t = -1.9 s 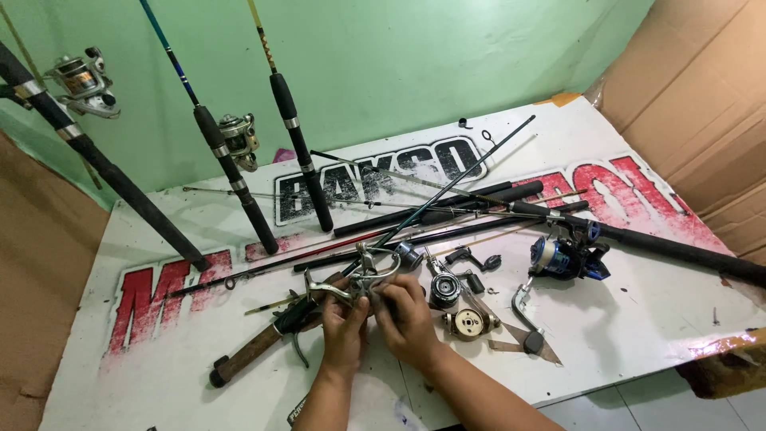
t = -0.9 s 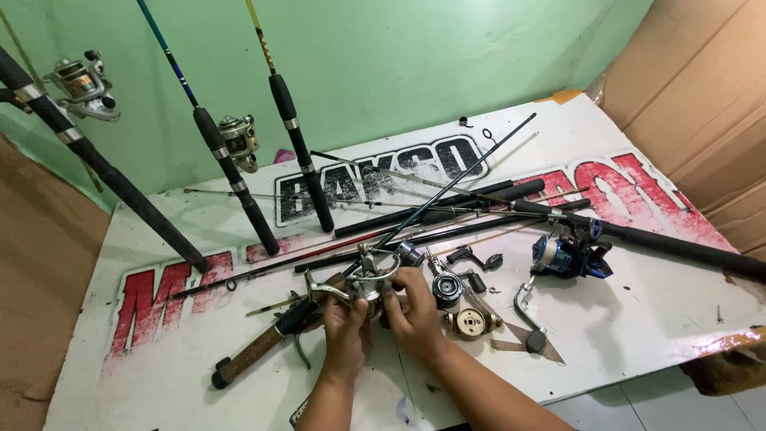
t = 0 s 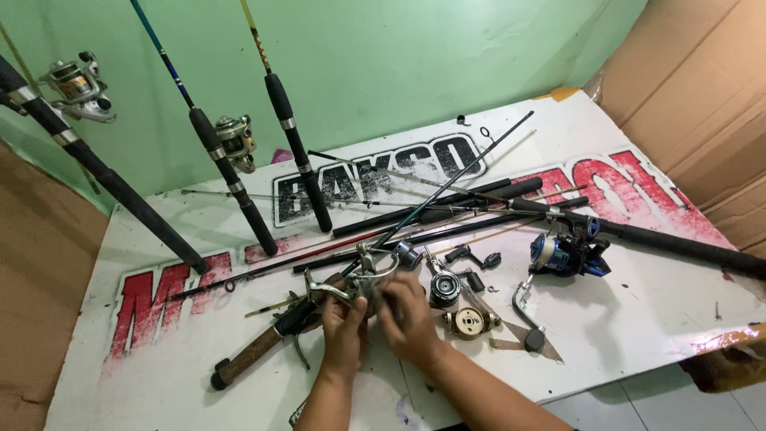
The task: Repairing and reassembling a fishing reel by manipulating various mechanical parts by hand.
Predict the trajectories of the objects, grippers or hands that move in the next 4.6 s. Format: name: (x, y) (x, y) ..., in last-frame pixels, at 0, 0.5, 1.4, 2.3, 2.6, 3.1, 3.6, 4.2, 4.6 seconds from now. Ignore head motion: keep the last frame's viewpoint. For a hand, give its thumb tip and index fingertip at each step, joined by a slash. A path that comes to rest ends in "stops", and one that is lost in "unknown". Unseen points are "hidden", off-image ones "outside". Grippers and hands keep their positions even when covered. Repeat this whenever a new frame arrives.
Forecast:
small piece of sandpaper: (379, 295) (392, 291) (390, 294) (390, 295) (381, 302) (385, 299) (394, 307) (387, 299) (392, 284)
left hand: (361, 302)/(352, 280) (363, 305)/(351, 286) (366, 308)/(354, 290) (365, 309)/(353, 288) (365, 306)/(354, 286) (366, 305)/(353, 285) (390, 302)/(352, 270) (378, 308)/(358, 285) (353, 293)/(354, 277)
right hand: (379, 301)/(377, 289) (388, 288)/(385, 281) (385, 297)/(383, 288) (386, 295)/(381, 290) (375, 303)/(377, 293) (384, 298)/(380, 294) (388, 303)/(386, 295) (383, 299)/(383, 289) (391, 286)/(391, 277)

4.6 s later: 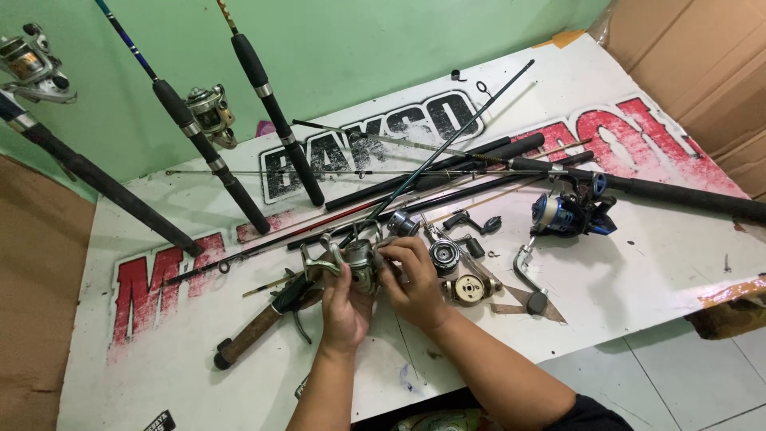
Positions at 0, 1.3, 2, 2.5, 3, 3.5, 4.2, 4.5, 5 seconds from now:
small piece of sandpaper: (382, 257) (376, 268) (379, 262) (380, 266) (372, 269) (378, 263) (375, 270) stops
left hand: (344, 268)/(345, 251) (351, 276)/(350, 263) stops
right hand: (381, 259)/(379, 250) (373, 276)/(371, 264) (378, 270)/(377, 256) (380, 270)/(377, 259) (369, 277)/(370, 265) (377, 265)/(377, 254) (377, 275)/(377, 264) (378, 273)/(377, 263) (372, 281)/(372, 266)

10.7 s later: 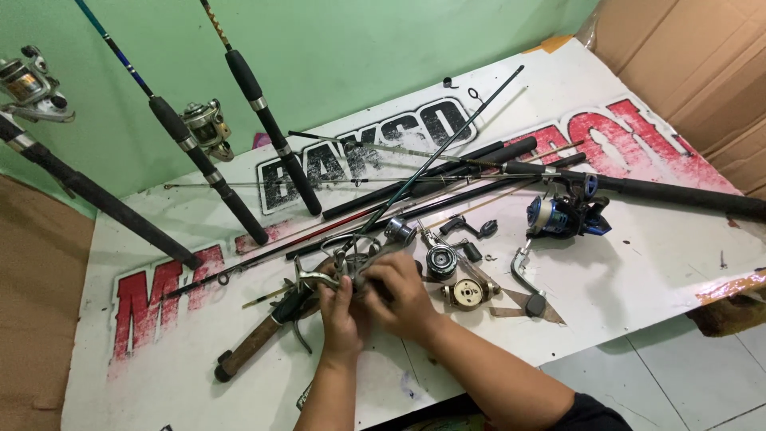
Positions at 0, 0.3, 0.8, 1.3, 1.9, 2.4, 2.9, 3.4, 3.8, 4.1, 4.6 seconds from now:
small piece of sandpaper: (363, 281) (363, 281) (363, 282) (370, 276) (365, 280) (376, 272) (369, 279) (362, 283) (369, 279) (374, 272) (368, 276)

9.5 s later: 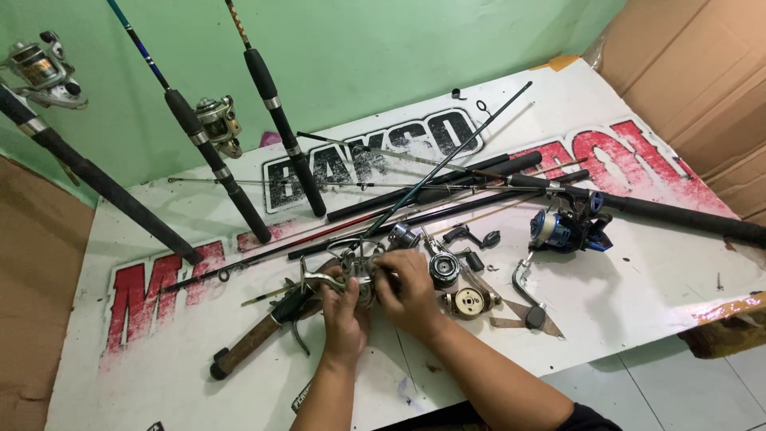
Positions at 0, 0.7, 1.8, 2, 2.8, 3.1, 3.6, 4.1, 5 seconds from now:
small piece of sandpaper: (376, 267) (375, 272) (378, 271) (368, 281) (376, 270) (376, 270) (370, 277) stops
right hand: (375, 272)/(374, 261) (372, 274)/(371, 267) (377, 277)/(375, 271) (372, 290)/(368, 276) (376, 276)/(372, 266) (377, 276)/(373, 265) (373, 287)/(371, 273) stops

